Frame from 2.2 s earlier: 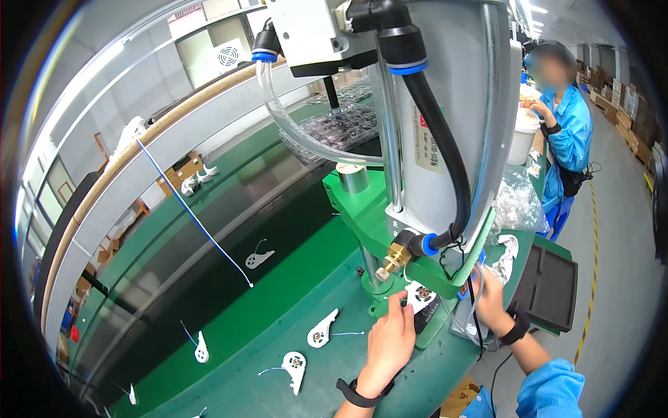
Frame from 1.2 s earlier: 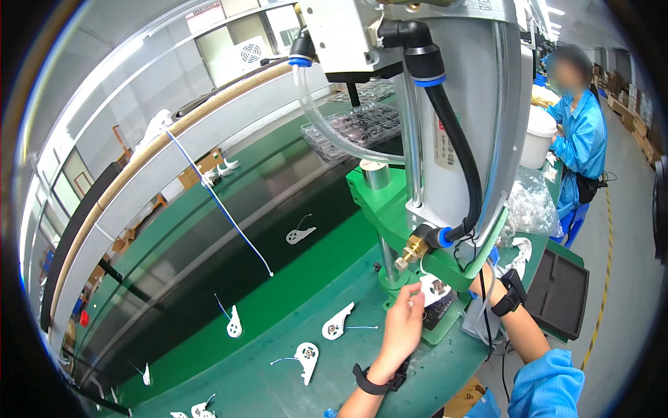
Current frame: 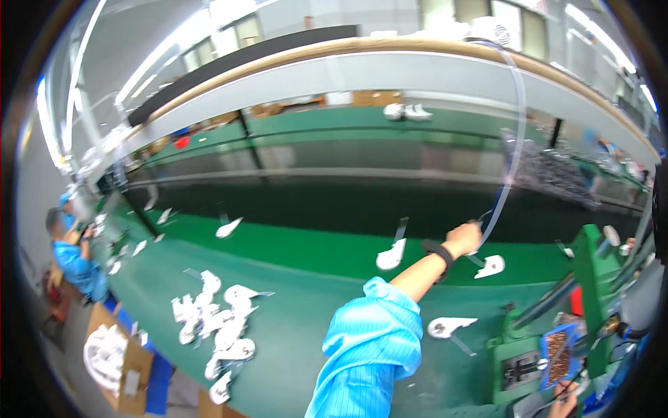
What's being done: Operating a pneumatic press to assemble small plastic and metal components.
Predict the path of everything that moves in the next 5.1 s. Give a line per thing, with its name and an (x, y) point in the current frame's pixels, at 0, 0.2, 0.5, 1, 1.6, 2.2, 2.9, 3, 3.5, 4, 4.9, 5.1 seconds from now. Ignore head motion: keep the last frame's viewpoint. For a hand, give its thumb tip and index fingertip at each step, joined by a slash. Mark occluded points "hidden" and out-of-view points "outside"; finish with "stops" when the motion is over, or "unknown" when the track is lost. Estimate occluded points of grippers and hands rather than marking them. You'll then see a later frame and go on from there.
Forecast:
white plastic part with wire: (475, 232) (436, 274) (347, 321) (341, 322) (333, 322) stops
white plastic part with wire: (391, 256) (391, 256) (391, 256) (428, 250) (333, 320) (308, 331) (450, 379) stops
white plastic part with wire: (448, 327) (448, 327) (448, 327) (448, 327) (448, 327) (448, 327) (441, 335) (458, 343) (517, 348) (519, 352) stops
left hand: (474, 234)/(471, 231) (442, 260)/(442, 258) (368, 311)/(359, 300) (431, 269)/(439, 252) (313, 295)/(322, 290) (297, 296)/(300, 286) (456, 331)/(451, 321) (478, 333)/(468, 330) (533, 338)/(525, 344) (533, 341)/(522, 348) (531, 332)/(523, 345) (532, 332)/(521, 346)
right hand: (563, 390)/(563, 385) (561, 388)/(562, 382) (552, 396)/(554, 389) outside/(554, 416) (552, 408)/(554, 405) (550, 415)/(552, 412) outside outside outside (550, 398)/(552, 396) (553, 378)/(555, 373) (551, 370)/(552, 363)

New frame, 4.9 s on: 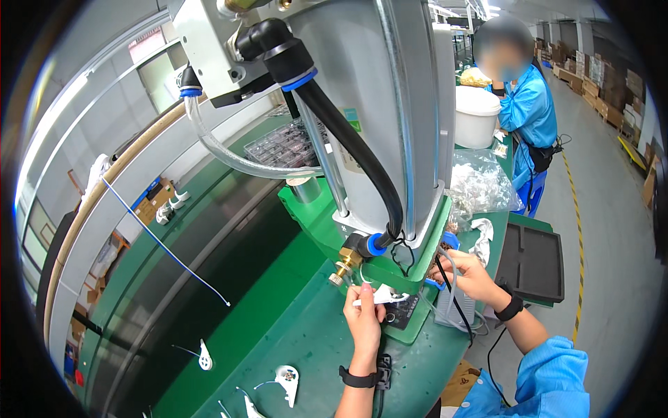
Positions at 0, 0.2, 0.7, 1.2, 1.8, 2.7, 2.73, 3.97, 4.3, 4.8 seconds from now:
white plastic part with wire: (383, 296) (381, 296) (386, 294) (383, 298) (381, 297) (281, 277) (281, 277) hidden hidden hidden
white plastic part with wire: (205, 357) (205, 357) (205, 357) (205, 357) (205, 357) (245, 297) (247, 298) (379, 296) stops
left hand: (362, 284)/(372, 296) (364, 284)/(371, 298) (365, 282)/(372, 296) (364, 285)/(373, 296) (366, 284)/(373, 297) (265, 296)/(248, 297) (265, 295)/(247, 298) (369, 293)/(363, 283) (367, 293)/(367, 289) (363, 294)/(368, 293)
right hand: (440, 275)/(436, 270) (423, 280)/(419, 273) (406, 291)/(401, 285) (439, 272)/(441, 254) (421, 262)/(423, 255) (446, 270)/(441, 265) (446, 273)/(440, 267) (456, 283)/(454, 278) (444, 289)/(443, 284) (443, 273)/(436, 268)

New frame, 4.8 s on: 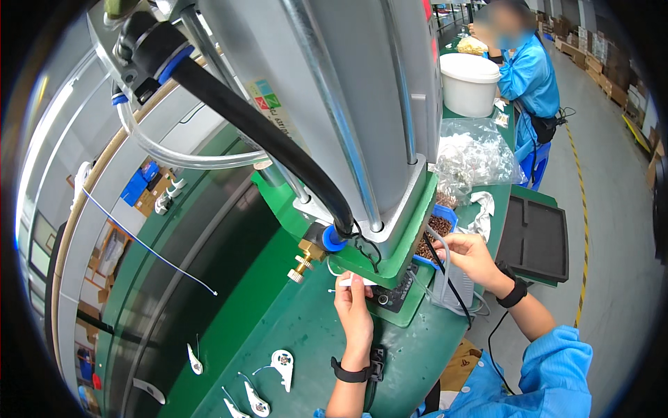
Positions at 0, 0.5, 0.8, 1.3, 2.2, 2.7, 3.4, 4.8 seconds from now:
white plastic part with wire: (362, 281) (362, 280) (363, 279) (360, 281) (319, 273) (285, 244) (285, 244) hidden
white plastic part with wire: (194, 361) (194, 361) (194, 361) (194, 361) (194, 361) (226, 323) (387, 286) (371, 287)
left hand: (355, 275)/(361, 274) (357, 274)/(363, 273) (358, 273)/(365, 273) (355, 275)/(362, 275) (296, 279)/(305, 275) (225, 316)/(223, 312) (374, 273)/(369, 268) (372, 281)/(371, 282)
right hand: (441, 252)/(434, 246) (404, 265)/(401, 255) (400, 273)/(392, 259) (441, 235)/(441, 217) (440, 236)/(439, 233) (467, 255)/(467, 251) (463, 259)/(462, 255) (405, 264)/(403, 256)

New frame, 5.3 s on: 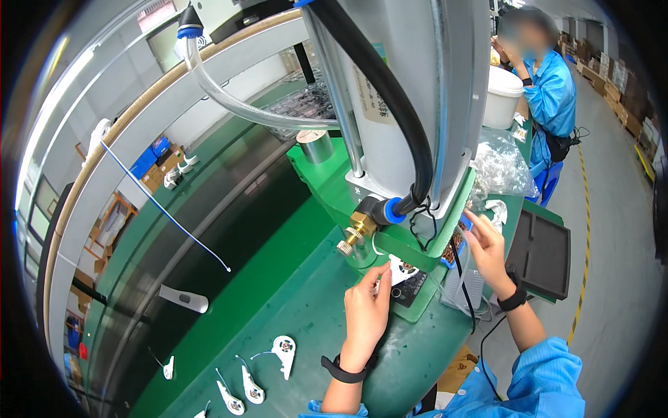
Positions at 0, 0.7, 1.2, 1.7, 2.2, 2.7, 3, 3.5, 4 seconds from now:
white plastic part with wire: (284, 352) (284, 352) (284, 352) (289, 351) (389, 272) (407, 266) (406, 270) (398, 276) (396, 274)
white plastic part with wire: (401, 271) (401, 272) (351, 259) (258, 269) stops
left hand: (388, 274)/(385, 276) (389, 273)/(387, 278) (322, 265)/(330, 263) (285, 345)/(274, 347) (370, 264)/(367, 259) (395, 259)/(391, 255) (389, 265)/(385, 266) (384, 273)/(384, 266) (384, 272)/(385, 268)
right hand: (458, 244)/(458, 224) (434, 243)/(436, 233) (440, 242)/(440, 235) (443, 243)/(446, 237) (457, 255)/(457, 250) (461, 264)/(461, 259) (455, 260)/(456, 257) (454, 241)/(450, 234) (418, 265)/(416, 255)

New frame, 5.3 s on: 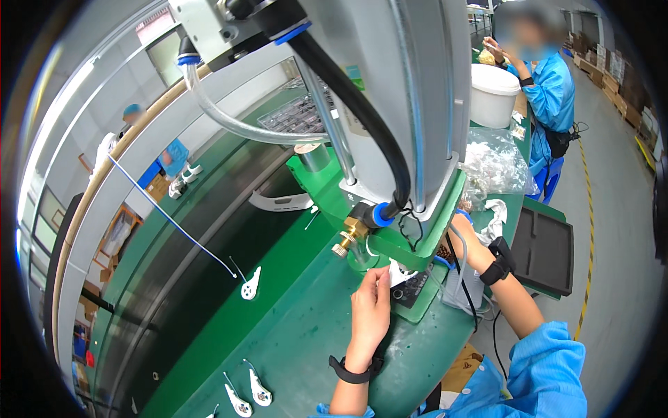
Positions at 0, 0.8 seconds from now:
white plastic part with wire: (399, 274) (304, 238)
white plastic part with wire: (250, 285) (272, 264)
left hand: (387, 274)/(388, 280) (282, 266)/(263, 263)
right hand: (436, 233)/(437, 229) (479, 263)/(480, 258)

